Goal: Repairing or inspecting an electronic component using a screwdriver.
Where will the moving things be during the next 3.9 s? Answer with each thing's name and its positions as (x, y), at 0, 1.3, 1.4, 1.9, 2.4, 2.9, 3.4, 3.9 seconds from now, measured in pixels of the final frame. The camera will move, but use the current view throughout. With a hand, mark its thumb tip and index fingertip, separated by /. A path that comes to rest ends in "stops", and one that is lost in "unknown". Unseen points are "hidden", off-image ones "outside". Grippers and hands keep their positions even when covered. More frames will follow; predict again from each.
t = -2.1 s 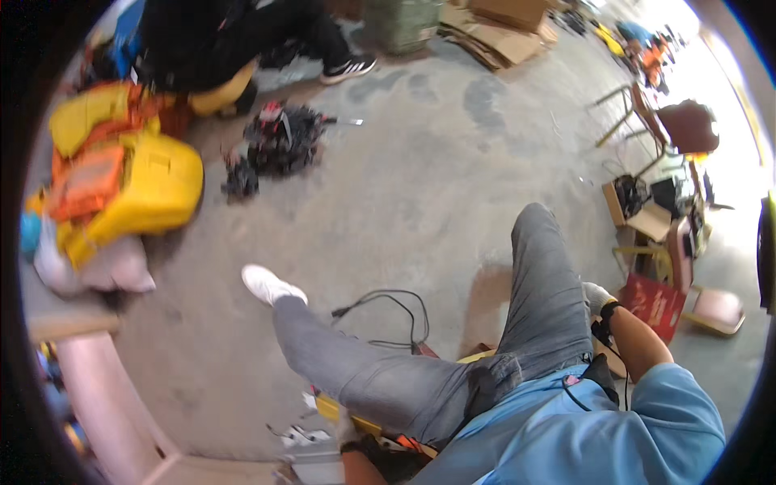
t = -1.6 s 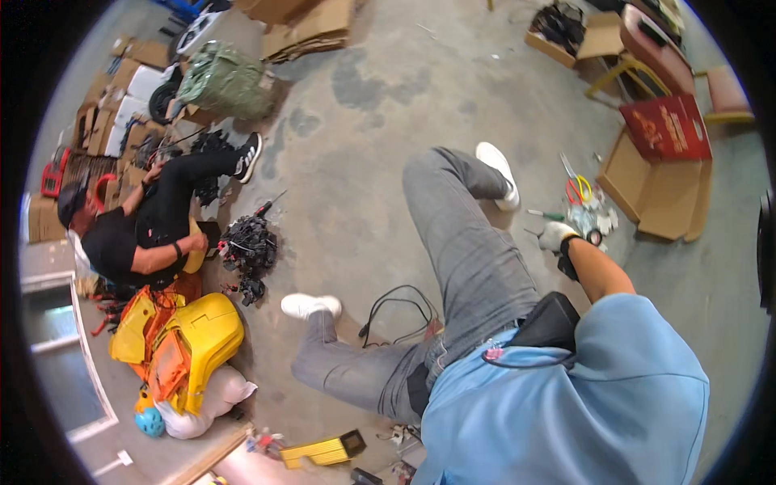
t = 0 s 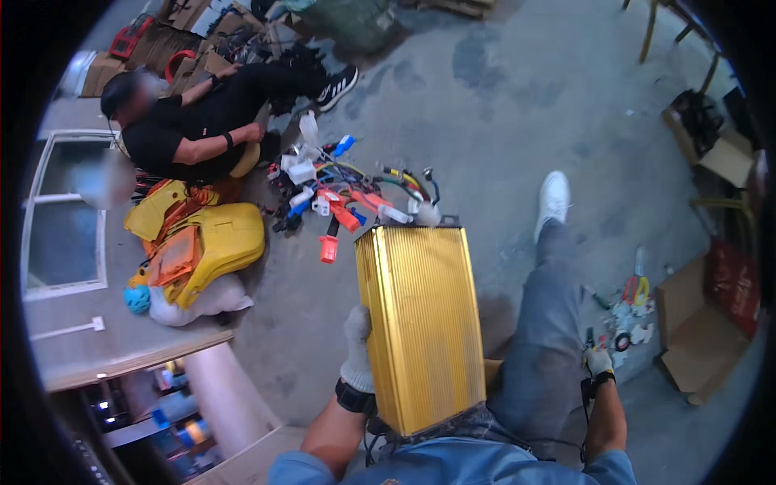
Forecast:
gold finned controller box with wires: (421, 325) (375, 288) (368, 300) (397, 299) (420, 274) (416, 280) (356, 306) (335, 327)
screwdriver with black and red handle: (589, 339) (320, 330) (317, 325) (390, 304) (620, 387) (614, 353) (339, 359) (355, 395)
left hand: (348, 304)/(404, 292) (300, 358)/(318, 317) (300, 365)/(314, 326) (327, 345)/(344, 315) (340, 327)/(354, 295) (349, 338)/(347, 305) (286, 367)/(291, 342) (267, 419)/(267, 372)
right hand: (605, 357)/(603, 360) (326, 361)/(337, 337) (324, 353)/(333, 333) (381, 337)/(384, 316) (604, 385)/(608, 384) (596, 359)/(602, 352) (335, 386)/(342, 339) (320, 406)/(328, 364)

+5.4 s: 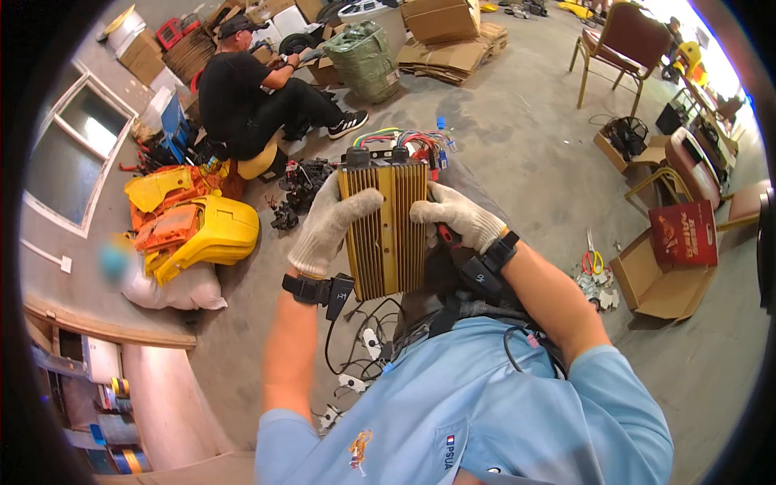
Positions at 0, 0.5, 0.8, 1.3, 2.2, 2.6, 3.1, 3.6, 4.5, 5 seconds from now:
gold finned controller box with wires: (384, 226) (389, 213) (388, 216) (391, 204) (403, 170) (406, 175) (411, 173) (420, 178) (409, 162) (393, 157)
screwdriver with black and red handle: (443, 227) (442, 224) (441, 225) (445, 221) (455, 206) (460, 224) (529, 226) (542, 206) (492, 165) (501, 147)
left hand: (383, 200)/(377, 171) (396, 235)/(360, 195) (393, 226)/(364, 200) (392, 208)/(376, 178) (378, 209)/(371, 189) (377, 205)/(356, 178) (383, 203)/(372, 184) (397, 212)/(377, 184) (400, 226)/(354, 180) (378, 227)/(353, 196)
right hand: (410, 211)/(401, 195) (412, 201)/(408, 192) (410, 205)/(410, 194) (419, 191)/(415, 187) (453, 164)/(439, 175) (454, 178)/(438, 182) (520, 228)/(507, 214) (529, 204)/(525, 198) (489, 140)/(479, 133) (490, 129)/(493, 114)

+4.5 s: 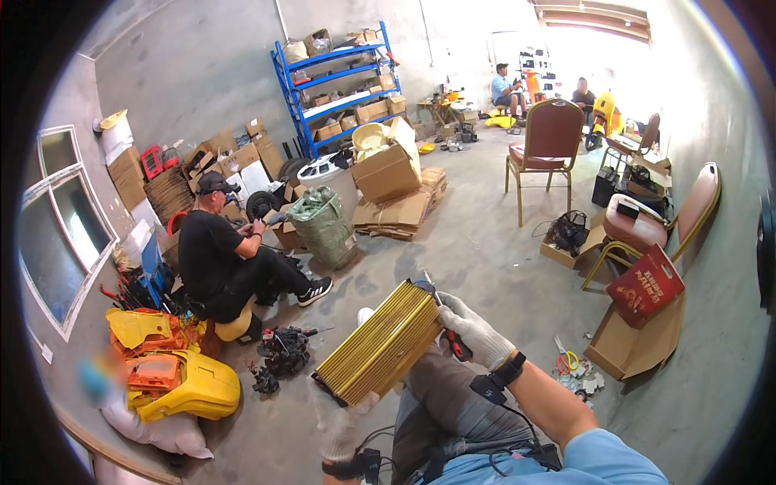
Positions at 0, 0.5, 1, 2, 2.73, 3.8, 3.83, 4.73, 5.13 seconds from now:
gold finned controller box with wires: (378, 342) (364, 340) (376, 326) (371, 365) (371, 385) (325, 401) (325, 403) (334, 410) (333, 410)
screwdriver with black and red handle: (447, 327) (451, 315) (424, 353) (417, 379) (418, 386) (399, 372) (400, 375) (387, 393) (387, 395)
left hand: (379, 395)/(335, 362) (361, 397)/(335, 372) (367, 388)/(344, 366) (379, 393)/(370, 352) (375, 388)/(359, 353) (332, 398)/(313, 385) (332, 399)/(313, 386) (339, 405)/(325, 389) (339, 407)/(325, 393)
right hand: (440, 310)/(432, 302) (438, 306)/(440, 286) (405, 329)/(391, 315) (391, 367)/(386, 346) (391, 382)/(381, 356) (426, 388)/(408, 366) (426, 391)/(410, 368) (410, 402)/(401, 379) (408, 401)/(400, 380)

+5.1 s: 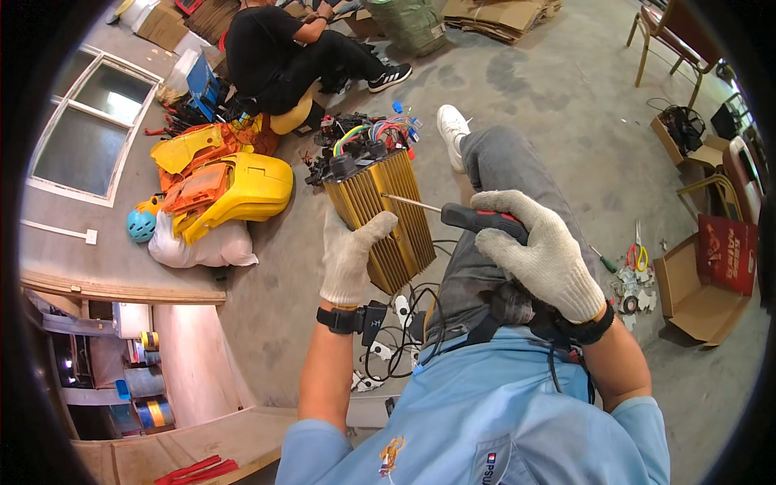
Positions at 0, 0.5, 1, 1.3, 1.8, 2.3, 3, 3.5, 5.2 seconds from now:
gold finned controller box with wires: (382, 219) (378, 219) (384, 224) (387, 231) (385, 230) (384, 229) (386, 237) stops
screwdriver with black and red handle: (461, 216) (460, 225) (464, 209) (463, 213) (457, 218) (456, 213) (440, 207) (443, 203) (454, 195)
left hand: (390, 217)/(375, 194) (394, 220)/(361, 193) (401, 222)/(372, 200) (407, 230)/(379, 208) (400, 226)/(374, 209) (401, 227)/(376, 209) (396, 233)/(374, 213) (397, 234)/(377, 215) (394, 228)/(380, 208)
right hand: (487, 234)/(484, 198) (489, 261)/(475, 225) (500, 202)/(502, 186) (493, 234)/(488, 200) (477, 246)/(478, 214) (485, 232)/(474, 206) (482, 218)/(466, 193) (472, 211)/(464, 181) (485, 201)/(480, 171)

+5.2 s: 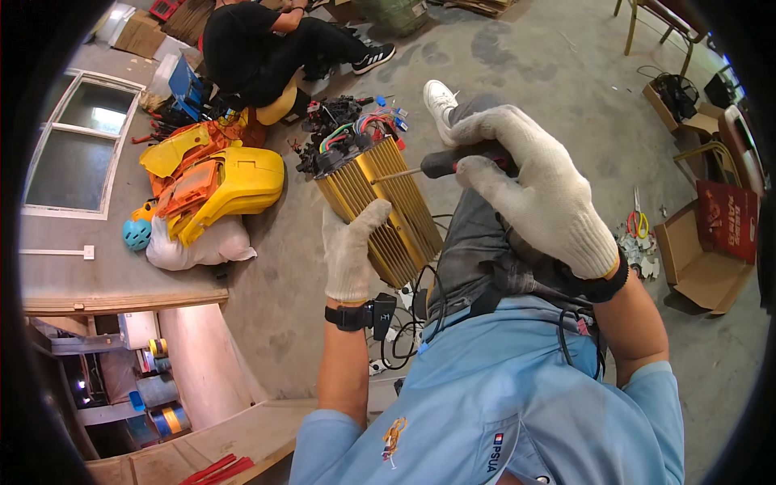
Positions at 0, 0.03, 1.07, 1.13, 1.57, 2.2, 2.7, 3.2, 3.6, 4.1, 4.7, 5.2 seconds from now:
gold finned controller box with wires: (381, 210) (380, 210) (380, 208) (377, 211) (370, 216) (370, 205) (363, 215) (378, 207) (374, 202) (383, 212) (390, 219) (396, 218)
screwdriver with black and red handle: (441, 164) (442, 163) (577, 96) (581, 101) (572, 169) (537, 168) (538, 172) (581, 164) (516, 128) (455, 177) (457, 185) (446, 190)
left hand: (385, 205)/(369, 185) (384, 205)/(369, 185) (359, 199)/(363, 190) (359, 199)/(362, 192) (355, 201)/(354, 202) (362, 196)/(360, 200) (354, 204)/(352, 207) (356, 196)/(361, 196) (356, 187)/(358, 184) (371, 192)/(372, 188) (380, 195)/(381, 196) (389, 193)/(392, 196)
right hand: (474, 167)/(467, 136) (474, 166)/(467, 136) (613, 89)/(604, 87) (614, 96)/(606, 94) (580, 167)/(577, 175) (547, 165)/(540, 173) (548, 170)/(543, 176) (583, 163)/(576, 168) (556, 127)/(542, 113) (479, 189)/(467, 163) (480, 197)/(469, 168) (471, 202)/(459, 173)

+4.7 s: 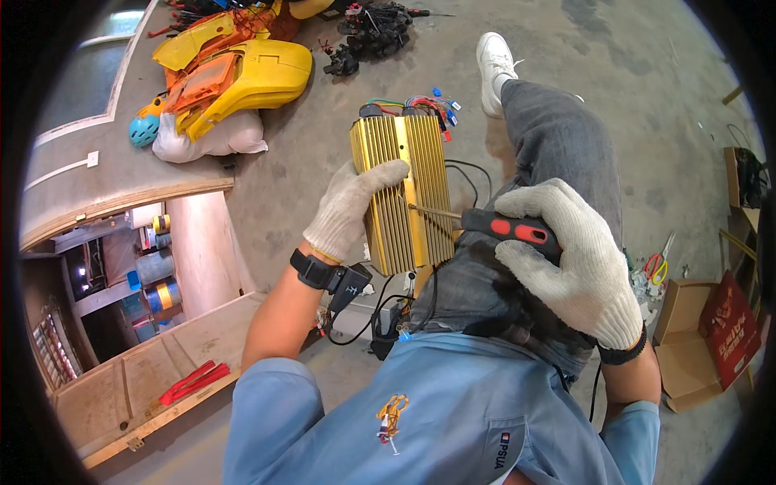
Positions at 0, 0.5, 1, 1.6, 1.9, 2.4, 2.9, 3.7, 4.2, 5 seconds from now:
gold finned controller box with wires: (403, 193) (409, 197) (411, 197) (414, 197) (416, 198) (414, 199) (415, 200) (415, 199) (410, 197) (498, 182)
screwdriver with black and red handle: (487, 223) (471, 224) (454, 208) (458, 195) (453, 199) (456, 198) (466, 198) (477, 195) (579, 107) (659, 116)
left hand: (397, 167)/(401, 157) (408, 169)/(413, 163) (409, 167)/(419, 164) (408, 165)/(412, 170) (410, 165)/(412, 169) (410, 167)/(414, 171) (410, 168)/(413, 169) (410, 168)/(414, 170) (405, 171)/(411, 163) (481, 174)/(484, 117)
right hand: (508, 249)/(512, 209) (495, 251)/(496, 211) (479, 225)/(472, 195) (476, 197)/(468, 156) (468, 195)/(471, 167) (485, 198)/(472, 175) (488, 201)/(479, 168) (498, 203)/(491, 175) (653, 120)/(631, 108) (626, 113)/(599, 122)

